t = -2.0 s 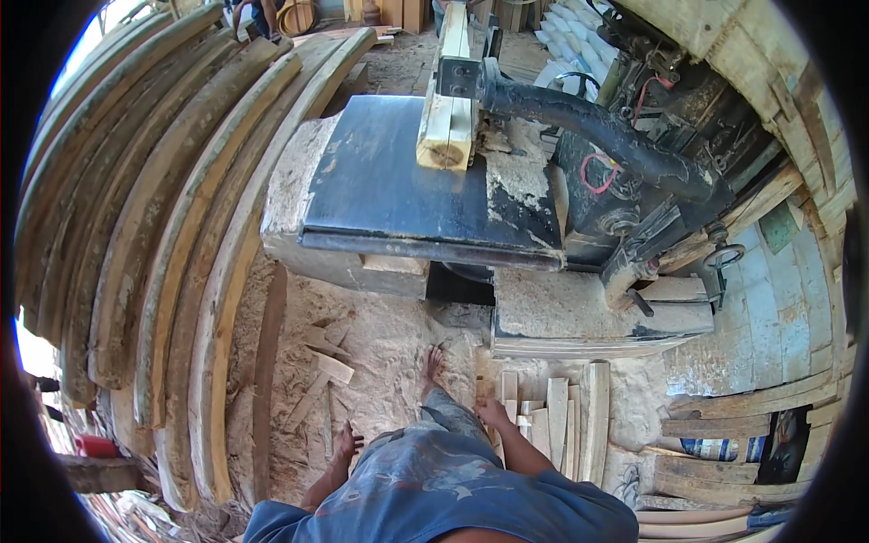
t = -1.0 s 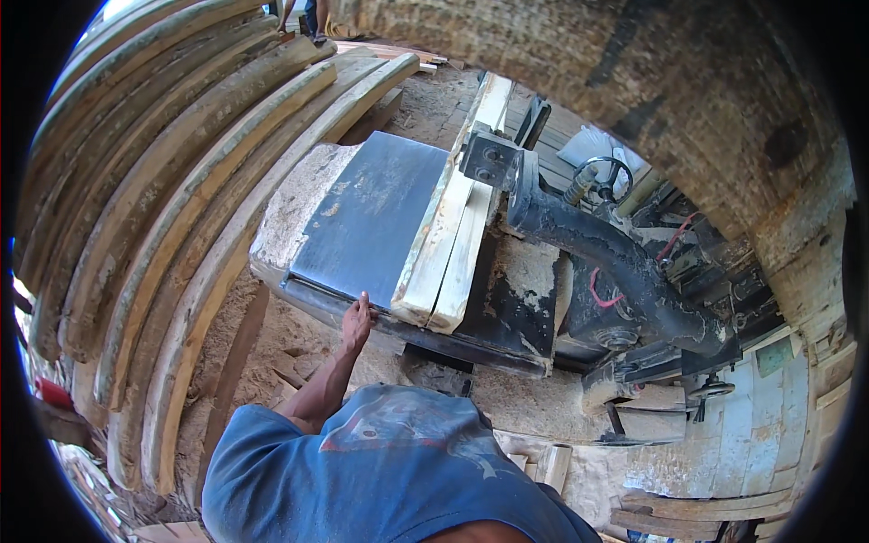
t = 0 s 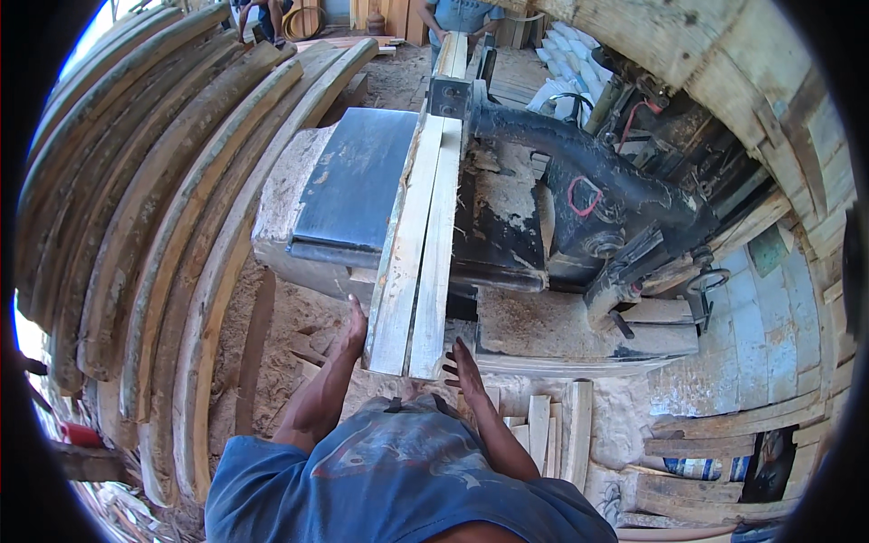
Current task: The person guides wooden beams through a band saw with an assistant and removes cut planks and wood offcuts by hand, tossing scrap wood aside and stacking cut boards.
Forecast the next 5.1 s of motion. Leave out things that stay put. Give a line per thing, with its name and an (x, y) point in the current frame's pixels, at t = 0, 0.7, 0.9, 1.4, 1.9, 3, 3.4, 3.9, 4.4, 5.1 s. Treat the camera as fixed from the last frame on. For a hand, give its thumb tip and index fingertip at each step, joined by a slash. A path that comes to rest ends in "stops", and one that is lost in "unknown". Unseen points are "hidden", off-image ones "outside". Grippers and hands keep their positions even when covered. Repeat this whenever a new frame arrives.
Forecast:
thick sawn wooden plank: (440, 224) (433, 289) (430, 317) (423, 385) (417, 455) outside outside outside outside (413, 500)
pale wooden beam: (413, 224) (396, 352) (392, 386) (376, 502) (372, 512) outside outside outside outside (356, 311)
left hand: (353, 296)/(382, 307) (339, 372)/(372, 376) (338, 392)/(370, 396) (330, 458)/(362, 456) (320, 492)/(346, 488) outside outside outside outside (268, 381)/(295, 375)
right hand: (458, 347)/(459, 345) (426, 454)/(436, 429) (425, 477)/(435, 453) (420, 534)/(425, 507) outside outside outside outside outside outside

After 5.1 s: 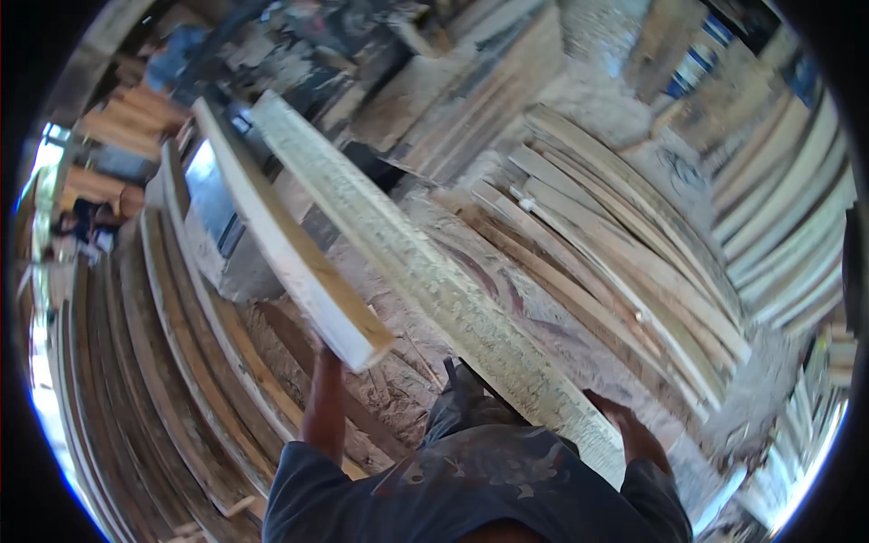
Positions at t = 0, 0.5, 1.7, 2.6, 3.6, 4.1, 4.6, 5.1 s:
thick sawn wooden plank: (441, 292) (524, 368) (558, 200) stops
pale wooden beam: (285, 244) (222, 134) (222, 134) (222, 134) (222, 134) (231, 170) (245, 193) (271, 234)
left hand: (282, 345)/(302, 325) (362, 248)/(356, 223) (516, 419)/(525, 425) (382, 356)/(405, 351) (260, 240)/(275, 237) (299, 270)/(306, 265) (345, 313)/(345, 301) (399, 363)/(391, 347)
right hand: (579, 392)/(571, 398) (602, 393)/(596, 402) (645, 354)/(643, 355) (463, 242)/(467, 245) (300, 189)/(315, 196) (319, 227)/(333, 228) (365, 270)/(375, 265) (418, 324)/(417, 309)

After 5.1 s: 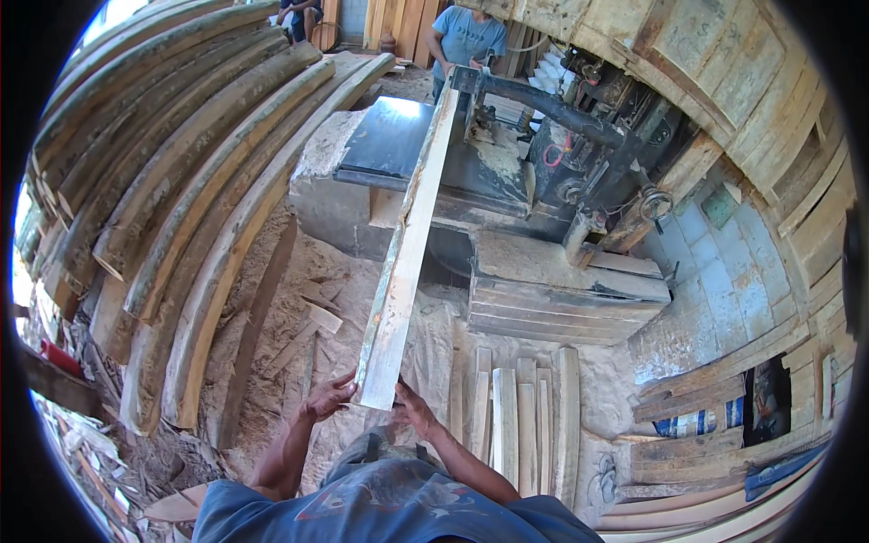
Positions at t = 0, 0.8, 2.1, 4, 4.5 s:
pale wooden beam: (413, 238) (397, 336) (448, 109) stops
left hand: (354, 386)/(355, 372) (343, 502)/(342, 478) (326, 402)/(337, 415) (229, 173)/(259, 93) (400, 216)/(397, 228)
right hand: (401, 387)/(399, 377) (384, 506)/(381, 484) (444, 372)/(448, 379) (465, 305)/(464, 305) (477, 303)/(477, 309)

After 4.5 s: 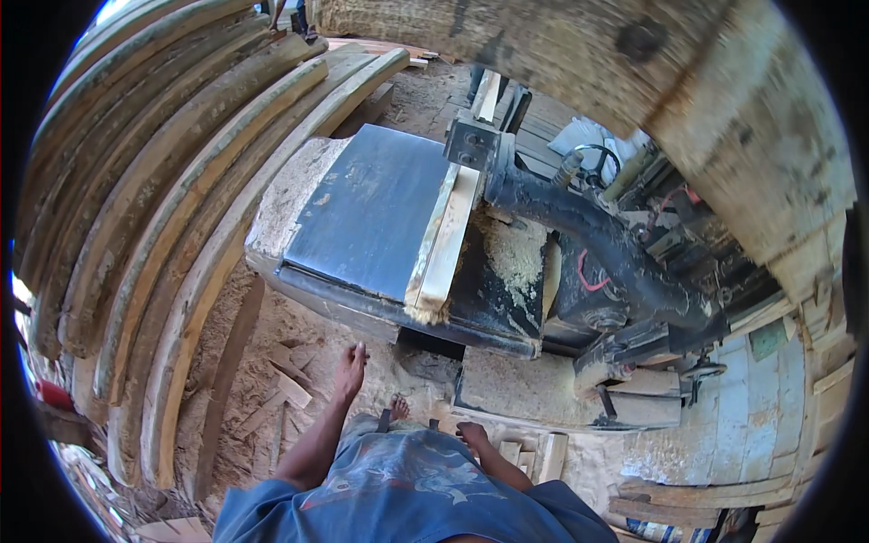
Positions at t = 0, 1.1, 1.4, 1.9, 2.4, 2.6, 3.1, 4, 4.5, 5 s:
pale wooden beam: (460, 204) (423, 328) (407, 389) (373, 507) outside outside outside hidden outside outside
thin bark-edged wood slab: (443, 204) (398, 343) (378, 413) (352, 498) outside outside outside outside outside (317, 435)
left hand: (364, 344)/(364, 347) (350, 410)/(358, 418) (332, 449)/(343, 459) (318, 500)/(332, 504) outside outside outside outside outside (260, 489)/(281, 484)
right hand: (458, 426)/(458, 428) (426, 476)/(427, 474) (404, 492)/(403, 481) outside/(371, 538) outside outside outside outside outside outside

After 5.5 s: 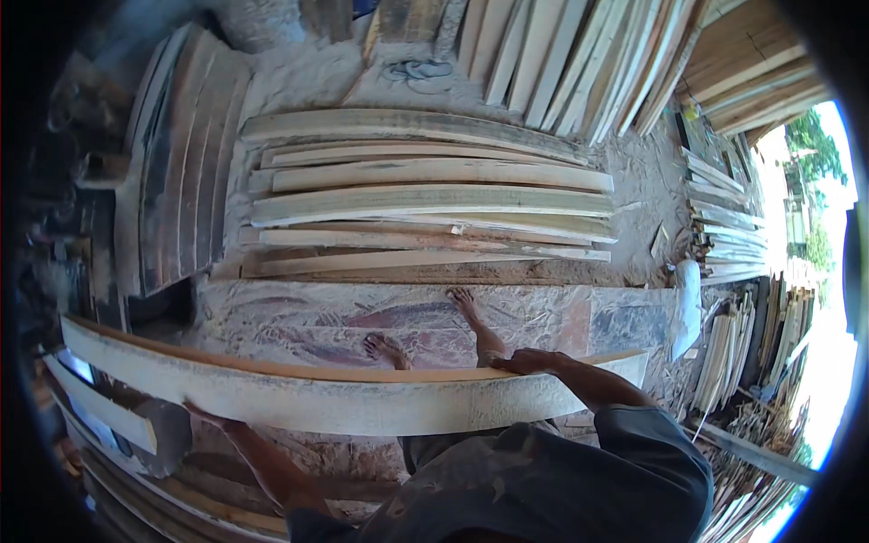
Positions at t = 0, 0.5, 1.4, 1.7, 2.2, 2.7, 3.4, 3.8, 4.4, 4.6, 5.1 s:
pale wooden beam: (353, 398) (457, 207) (363, 130) stops
thin bark-edged wood slab: (102, 407) (102, 407) (102, 407) (102, 407) (102, 407) (63, 408) (107, 455) (188, 505) (382, 541) (479, 496) (606, 330)
left hand: (187, 409)/(195, 382) (357, 222)/(370, 222) (290, 445)/(300, 440) (236, 428)/(246, 421) (147, 395)/(156, 389) (122, 396)/(133, 378) (239, 432)/(245, 406) (346, 451)/(340, 422) (506, 438)/(491, 414) (555, 407)/(529, 398) (617, 302)/(600, 278)
right hand: (493, 360)/(510, 367) (573, 181)/(563, 191) (339, 281)/(347, 284) (214, 331)/(224, 327) (97, 362)/(101, 351) (129, 403)/(131, 388) (264, 447)/(247, 425) (383, 456)/(362, 436) (539, 432)/(515, 418) (578, 397)/(560, 389) (712, 237)/(706, 226)

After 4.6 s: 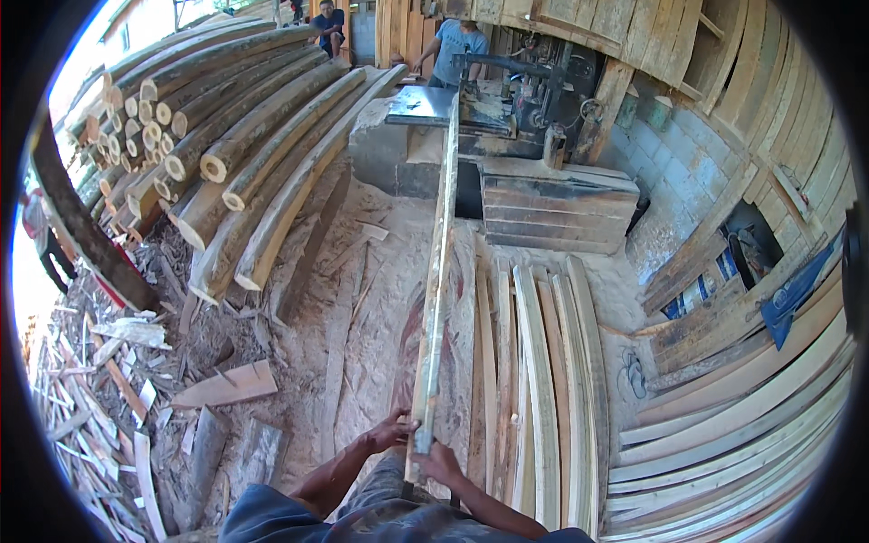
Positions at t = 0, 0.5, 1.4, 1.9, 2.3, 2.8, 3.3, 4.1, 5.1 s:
thin bark-edged wood slab: (437, 278) (506, 460) hidden hidden hidden hidden hidden hidden hidden
partly squared log with bark: (285, 133) (285, 133) (285, 133) (285, 133) (285, 133) (285, 133) (318, 149) (389, 122) (396, 128)
left hand: (418, 423)/(415, 416) (532, 462)/(541, 460) unknown
right hand: (413, 457)/(422, 443) outside outside outside/(248, 542) (298, 371)/(300, 370) (313, 181)/(307, 195) (299, 171)/(285, 173) (411, 136)/(397, 147) (564, 160)/(568, 159)

